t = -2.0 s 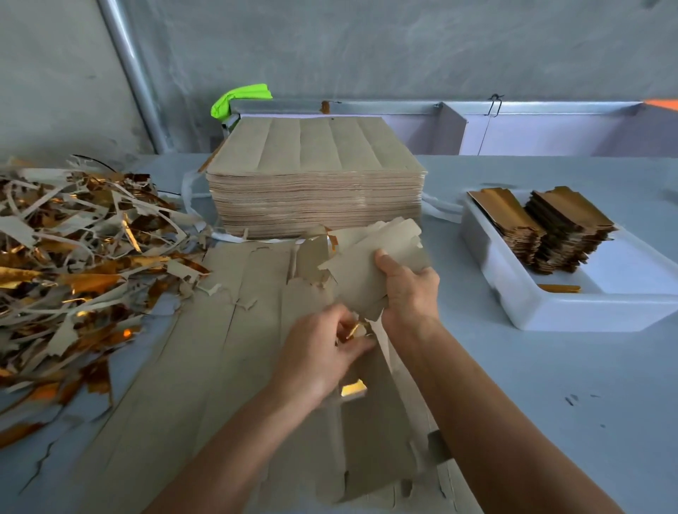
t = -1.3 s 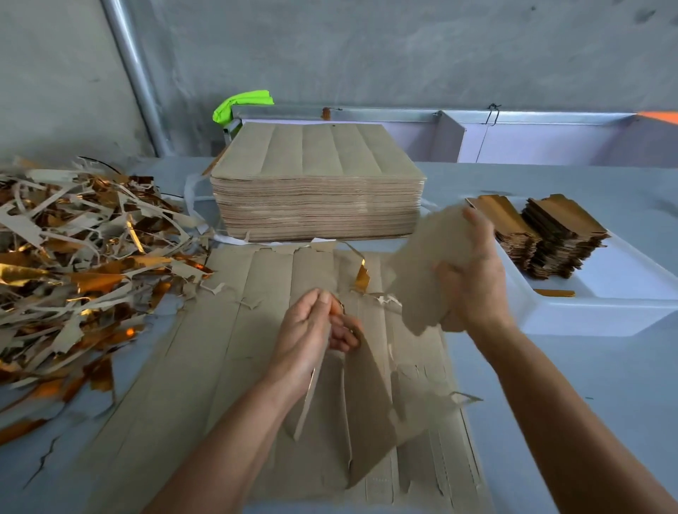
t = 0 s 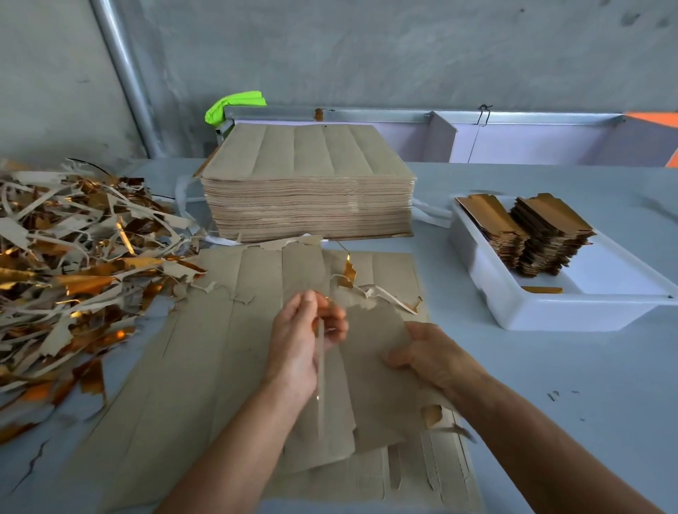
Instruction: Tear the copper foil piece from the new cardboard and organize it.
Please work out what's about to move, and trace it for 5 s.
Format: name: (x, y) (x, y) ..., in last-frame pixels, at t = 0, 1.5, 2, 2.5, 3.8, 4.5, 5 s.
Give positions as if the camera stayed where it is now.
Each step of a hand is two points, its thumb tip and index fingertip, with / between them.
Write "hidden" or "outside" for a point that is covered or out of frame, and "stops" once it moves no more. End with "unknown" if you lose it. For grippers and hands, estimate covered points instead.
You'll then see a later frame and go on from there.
bunch of die-cut cardboard pieces: (390, 366) (449, 280) (390, 374) (381, 401) (367, 365) (392, 312) (369, 323)
die-cut cardboard sheet with copper foil backing: (318, 382) (304, 386) (297, 381) (297, 382) (280, 374) (290, 361) (289, 363)
left hand: (313, 290)/(327, 308) (354, 358)/(348, 365) (311, 320)/(308, 326) (333, 347)/(327, 360) (352, 397)/(316, 363) (369, 365)/(350, 341) (326, 313)/(323, 328)
right hand: (382, 357)/(376, 346) (447, 278)/(462, 264) (383, 331)/(363, 333) (324, 365)/(335, 368) (371, 338)/(376, 341) (404, 278)/(383, 281) (342, 327)/(351, 312)

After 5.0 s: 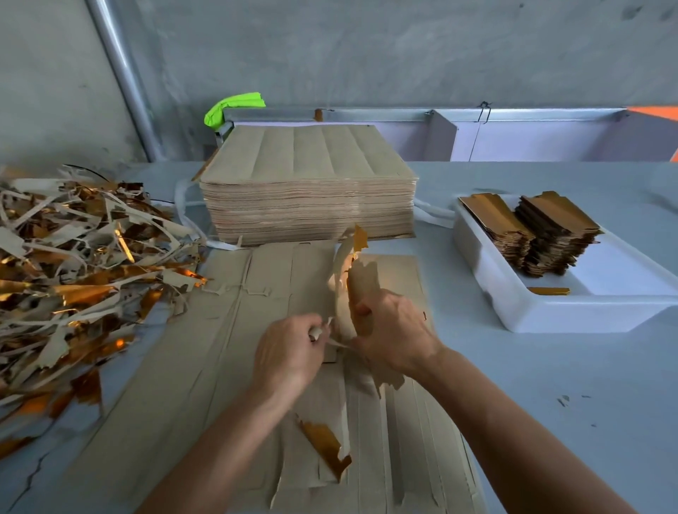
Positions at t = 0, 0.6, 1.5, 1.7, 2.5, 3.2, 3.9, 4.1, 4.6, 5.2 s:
bunch of die-cut cardboard pieces: (373, 329) (371, 350) (398, 317) (401, 308) (371, 313) (340, 292) (376, 321) (400, 319) (395, 334) (426, 357)
die-cut cardboard sheet with copper foil backing: (291, 371) (295, 364) (304, 381) (306, 379) (286, 372) (281, 376) (279, 374) (283, 372) (282, 373) (281, 357)
left hand: (329, 319)/(326, 334) (371, 300)/(339, 324) (319, 327)/(318, 341) (319, 348)/(312, 358) (280, 332)/(272, 329) (351, 335)/(353, 341) (300, 335)/(296, 339) (289, 336)/(288, 340) (369, 336)/(347, 346) (376, 295)/(351, 271)
right hand: (345, 333)/(355, 317) (337, 314)/(340, 313) (374, 330)/(383, 324) (408, 278)/(401, 297) (380, 305)/(378, 303) (345, 309)/(361, 310) (384, 306)/(397, 310) (414, 308)/(423, 304) (392, 318)/(401, 310) (422, 338)/(459, 313)

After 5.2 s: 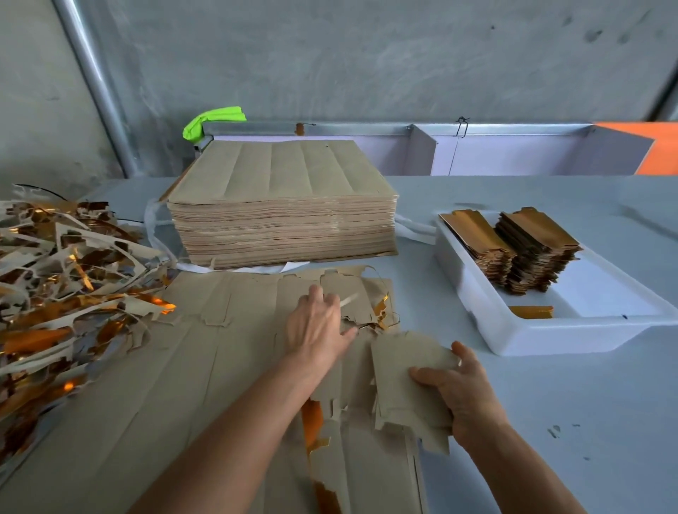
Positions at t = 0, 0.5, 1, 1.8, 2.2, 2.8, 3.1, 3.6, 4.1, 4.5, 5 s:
bunch of die-cut cardboard pieces: (411, 387) (436, 381) (440, 295) (389, 354) (378, 348) (389, 292) (377, 291) (396, 284) (411, 298) (372, 349) (390, 329)
die-cut cardboard sheet with copper foil backing: (254, 392) (273, 374) (272, 381) (262, 388) (267, 387) (272, 395) (269, 395) (278, 390) (275, 395) (273, 401) (260, 411)
left hand: (357, 320)/(330, 294) (339, 293)/(344, 288) (273, 295)/(281, 297) (353, 324)/(357, 338) (328, 290)/(321, 300) (241, 288)/(235, 276) (346, 336)/(337, 277) (338, 318)/(333, 318) (294, 295)/(297, 311) (317, 310)/(325, 321) (257, 303)/(275, 288)
right hand: (406, 367)/(443, 337) (431, 358)/(452, 317) (439, 276)/(431, 266) (386, 319)/(383, 326) (358, 322)/(361, 340) (394, 294)/(415, 311) (374, 293)/(381, 301) (395, 284)/(404, 296) (416, 299)/(414, 283) (352, 318)/(346, 296) (383, 305)/(385, 244)

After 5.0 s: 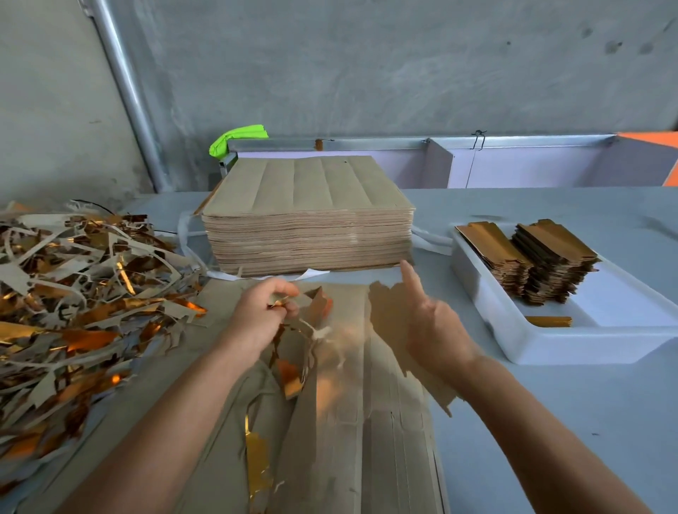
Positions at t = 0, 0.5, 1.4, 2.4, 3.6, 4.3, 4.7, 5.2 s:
bunch of die-cut cardboard pieces: (408, 334) (370, 344) (388, 325) (412, 335) (354, 293) (401, 281) (370, 275) (397, 318)
die-cut cardboard sheet with copper foil backing: (286, 408) (286, 412) (298, 413) (284, 431) (294, 426) (283, 428) (290, 428) (276, 440)
left hand: (283, 308)/(300, 294) (295, 353)/(315, 323) (240, 299)/(239, 321) (296, 346)/(296, 332) (323, 341)/(324, 333) (323, 327)/(319, 327) (334, 330)/(334, 341) (309, 273)/(316, 282)
right hand: (401, 311)/(403, 254) (360, 304)/(345, 318) (403, 318)/(405, 325) (426, 312)/(390, 279) (357, 301)/(359, 277) (395, 273)/(398, 264) (368, 267)/(370, 259) (394, 303)/(409, 235)

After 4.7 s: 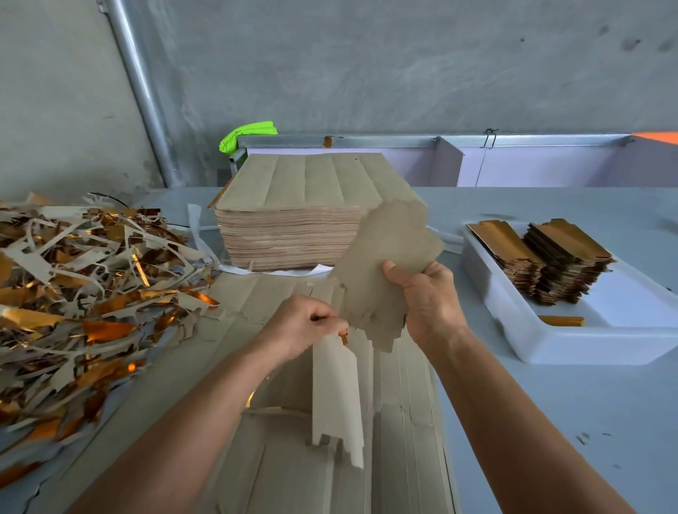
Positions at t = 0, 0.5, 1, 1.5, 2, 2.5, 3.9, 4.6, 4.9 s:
bunch of die-cut cardboard pieces: (383, 270) (408, 313) (355, 332) (408, 295) (437, 304) (425, 319) (481, 400) (472, 406) (472, 392)
die-cut cardboard sheet with copper foil backing: (302, 419) (290, 429) (284, 495) (301, 476) (282, 498) outside outside outside (255, 314)
left hand: (346, 325)/(346, 335) (323, 267)/(329, 276) (324, 263)/(320, 279) (281, 255)/(279, 270) (255, 167)/(254, 185) (330, 451)/(355, 363) outside (146, 491)/(182, 475) (224, 248)/(239, 207)
right hand: (381, 262)/(384, 254) (405, 299)/(422, 232) (353, 297)/(354, 300) (424, 270)/(420, 284) (459, 276)/(464, 298) (445, 290)/(440, 301) (513, 370)/(512, 373) (496, 372)/(509, 382) (494, 361)/(507, 374)

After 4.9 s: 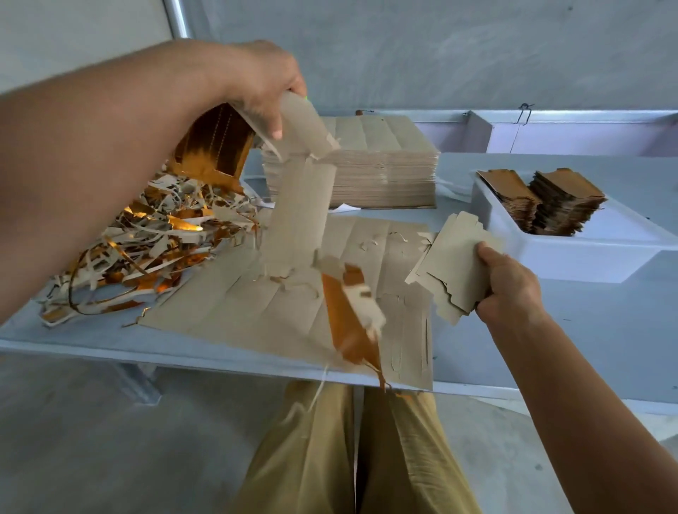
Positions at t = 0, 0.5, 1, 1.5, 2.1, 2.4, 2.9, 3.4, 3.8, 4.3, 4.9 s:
bunch of die-cut cardboard pieces: (453, 265) (451, 246) (436, 263) (436, 265) (420, 255) (426, 240) (414, 248) (412, 244) (411, 236) (411, 242) (435, 255)
die-cut cardboard sheet with copper foil backing: (297, 196) (319, 124) (325, 259) (323, 232) (322, 217) (313, 222) (295, 219) (295, 219) (295, 219) (295, 219) (291, 224)
bent copper foil scrap strip: hidden hidden (408, 245) (413, 238) (399, 209) (390, 254) (386, 266) stops
left hand: (279, 140)/(290, 114) (295, 107)/(304, 90) (294, 226)/(315, 214) (409, 270)/(396, 256) (376, 243)/(385, 224) (349, 268)/(367, 255) (393, 217)/(385, 185) (365, 185)/(370, 202) (382, 223)/(381, 214) (385, 236)/(381, 240) (352, 278)/(340, 243)
right hand: (472, 242)/(479, 249) (468, 227)/(472, 229) (446, 246)/(449, 237) (445, 245)/(457, 228) (414, 207)/(406, 227) (426, 221)/(425, 227) (410, 229)/(412, 244) (410, 229)/(411, 230) (405, 228)/(411, 209) (405, 236)/(412, 231) (426, 247)/(439, 241)

